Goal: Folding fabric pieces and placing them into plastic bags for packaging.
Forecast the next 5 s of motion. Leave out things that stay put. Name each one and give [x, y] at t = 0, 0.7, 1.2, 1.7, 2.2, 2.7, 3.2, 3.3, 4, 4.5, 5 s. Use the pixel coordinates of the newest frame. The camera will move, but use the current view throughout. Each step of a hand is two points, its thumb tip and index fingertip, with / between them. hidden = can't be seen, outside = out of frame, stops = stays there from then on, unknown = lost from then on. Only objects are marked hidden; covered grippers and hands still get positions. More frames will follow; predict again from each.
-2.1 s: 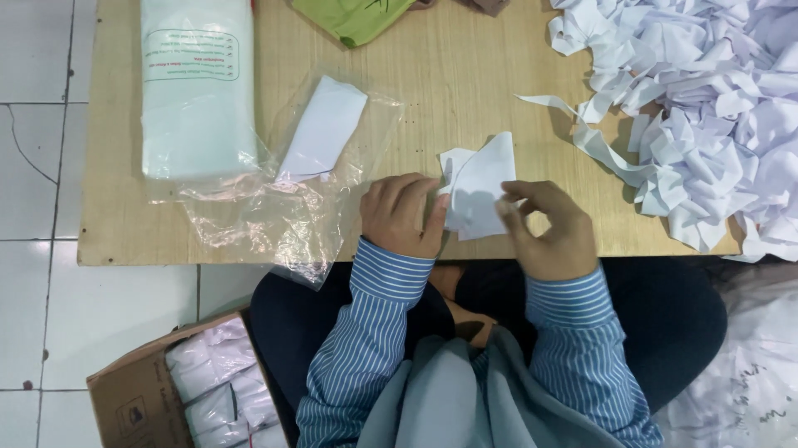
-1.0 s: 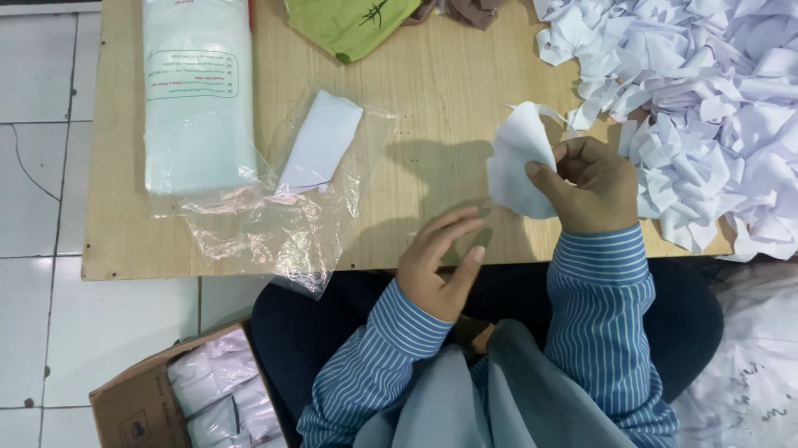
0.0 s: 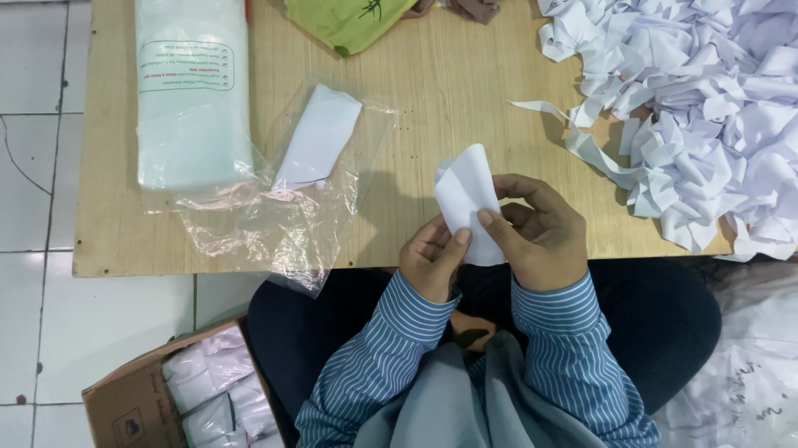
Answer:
white fabric piece: [470, 203] [447, 211] [465, 229] [491, 239] [464, 236] [469, 240] [475, 255] [467, 255] [487, 241] [472, 222] [466, 225]
clear plastic bag with folded fabric: [317, 184] [317, 184] [317, 184] [317, 184] [317, 184] [317, 184] [317, 184] [317, 184] [323, 190] [370, 173] [393, 163]
left hand: [468, 234]/[456, 207] [459, 225]/[450, 217] [472, 240]/[450, 211] [486, 240]/[472, 211] [462, 227]/[454, 226] [467, 230]/[462, 226] [444, 263]/[437, 239] [368, 268]/[373, 249] [276, 254]/[285, 245] [411, 231]/[412, 222] [437, 215]/[437, 205]
right hand: [482, 213]/[498, 183] [473, 222]/[490, 186] [488, 236]/[500, 227] [485, 236]/[500, 221] [479, 241]/[492, 222] [469, 248]/[477, 224] [477, 249]/[480, 231] [468, 251]/[468, 232] [484, 229]/[484, 212] [472, 229]/[472, 210] [465, 226]/[465, 207]

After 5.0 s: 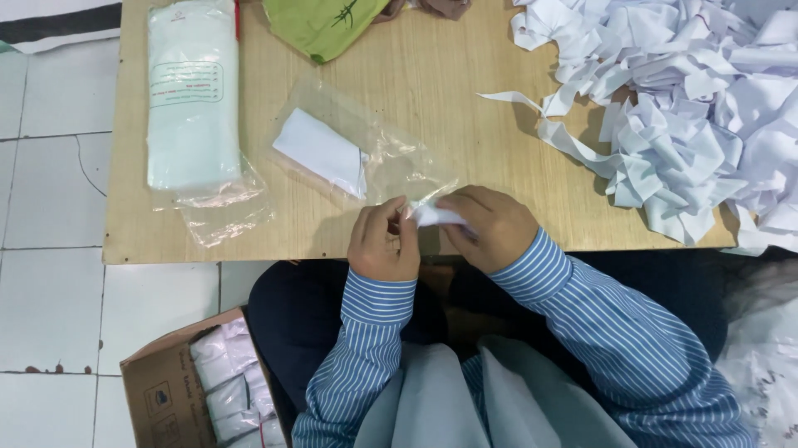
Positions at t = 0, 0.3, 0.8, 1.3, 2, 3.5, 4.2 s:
white fabric piece: [441, 218] [461, 192] [473, 167] [479, 165] [462, 162] [431, 165] [421, 156]
clear plastic bag with folded fabric: [359, 159] [374, 166] [399, 174] [405, 172] [424, 182] [415, 180] [417, 181]
left hand: [405, 208]/[404, 198] [449, 207]/[447, 201] [393, 172]/[388, 162] [374, 160]/[350, 150] [392, 174]/[383, 171] [441, 217]/[420, 177] [475, 255]/[456, 186]
right hand: [441, 220]/[439, 201] [466, 196]/[502, 133] [470, 167]/[494, 139] [490, 198]/[511, 165] [482, 177]/[497, 168] [451, 202]/[464, 175] [474, 192]/[482, 186]

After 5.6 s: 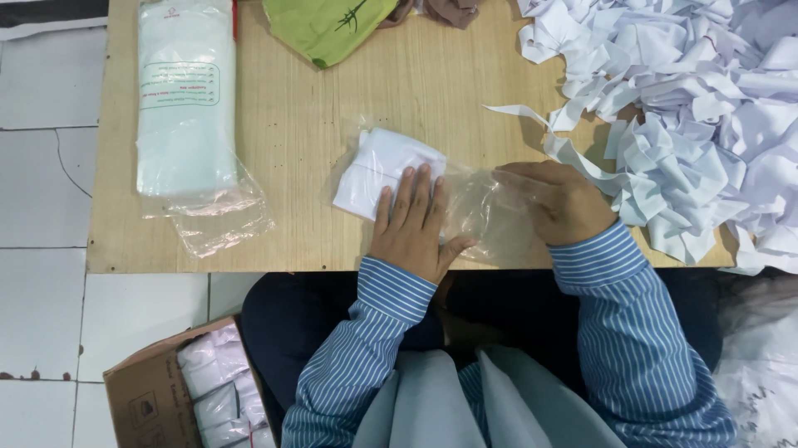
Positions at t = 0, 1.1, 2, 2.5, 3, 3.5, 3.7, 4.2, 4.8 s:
white fabric piece: [401, 153] [380, 154] [511, 118] [497, 137] [484, 155] [472, 170] [469, 174] [473, 184] [472, 192]
clear plastic bag with folded fabric: [430, 193] [417, 184] [535, 88] [591, 130] [508, 191] [464, 220] [460, 223] [456, 201] [450, 185]
left hand: [478, 244]/[443, 180] [470, 185]/[447, 147] [458, 114]/[446, 111] [499, 175]/[483, 169] [426, 170]/[428, 167] [414, 213]/[420, 209] [415, 239]/[422, 236] [414, 243]/[421, 247] [409, 196]/[406, 200]
right hand: [523, 192]/[503, 178] [497, 207]/[508, 158] [542, 172]/[557, 122] [579, 160]/[589, 164] [557, 192]/[560, 178] [515, 223]/[510, 216] [508, 243]/[493, 230] [503, 242]/[489, 239] [495, 182]/[488, 190]

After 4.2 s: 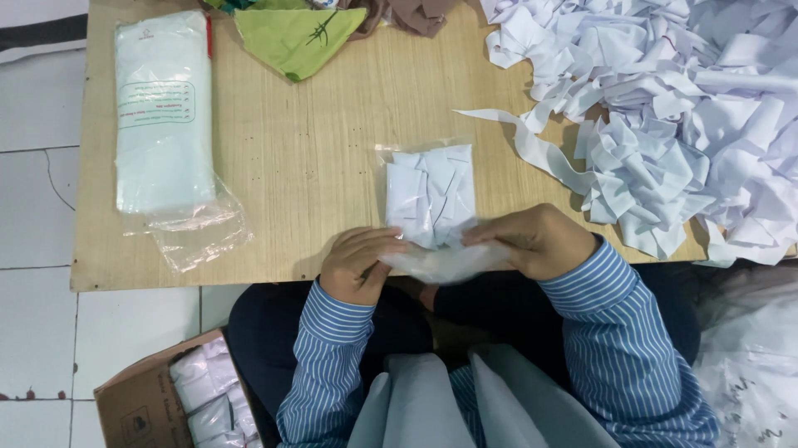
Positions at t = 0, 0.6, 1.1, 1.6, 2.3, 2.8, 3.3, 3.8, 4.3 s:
white fabric piece: [450, 192] [452, 199] [446, 197] [448, 198] [486, 189] [435, 231] [274, 293] [196, 331] [222, 338]
clear plastic bag with folded fabric: [434, 209] [430, 193] [429, 193] [430, 192] [456, 191] [407, 243] [261, 315] [195, 347] [223, 350]
left hand: [396, 252]/[403, 256] [390, 206]/[388, 210] [395, 204]/[385, 202] [415, 243]/[403, 214] [427, 225]/[396, 189] [384, 270]/[358, 247] [266, 344]/[257, 334] [213, 352]/[225, 359] [242, 354]/[248, 360]
right hand: [481, 247]/[467, 245] [474, 188]/[468, 196] [443, 214]/[447, 178] [449, 222]/[438, 191] [489, 187]/[482, 184] [441, 266]/[439, 222] [299, 309]/[296, 277] [200, 331]/[197, 330] [236, 346]/[221, 331]

